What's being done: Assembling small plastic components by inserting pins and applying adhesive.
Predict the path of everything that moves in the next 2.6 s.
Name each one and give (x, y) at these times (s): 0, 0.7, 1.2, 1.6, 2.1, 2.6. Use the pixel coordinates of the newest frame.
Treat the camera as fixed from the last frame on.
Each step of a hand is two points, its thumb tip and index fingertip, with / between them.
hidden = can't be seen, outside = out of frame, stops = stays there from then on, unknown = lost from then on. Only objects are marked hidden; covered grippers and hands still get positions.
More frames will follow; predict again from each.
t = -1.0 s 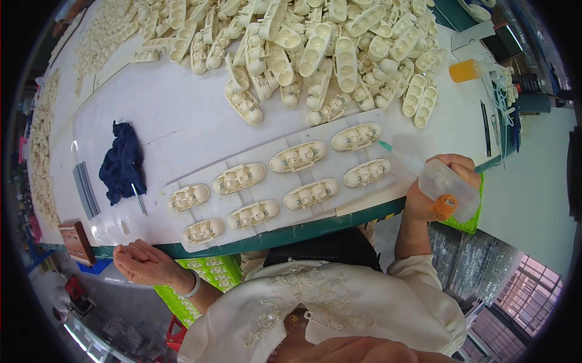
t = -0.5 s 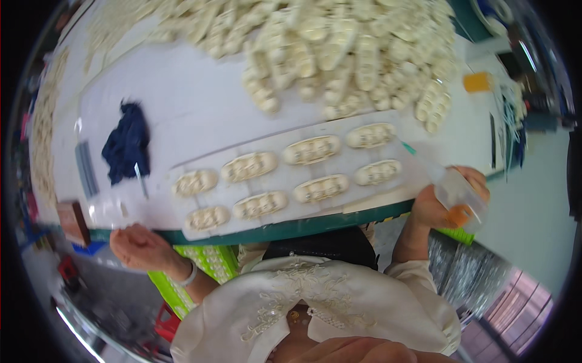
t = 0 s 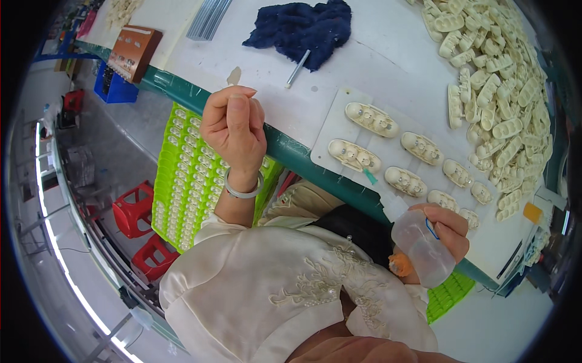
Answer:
translucent glue bottle with green needle tip: (422, 245) (431, 242) (438, 248) (452, 258) (460, 266) (463, 268)
left hand: (232, 95)/(246, 93) (243, 97)/(255, 93) (241, 97)/(254, 92) (230, 93)/(245, 89) (230, 91)/(245, 89) (225, 90)/(243, 88)
right hand: (408, 239)/(436, 229) (417, 227)/(441, 221) (429, 238)/(452, 227) (444, 253)/(466, 244) (451, 241)/(471, 253) (459, 253)/(472, 250)

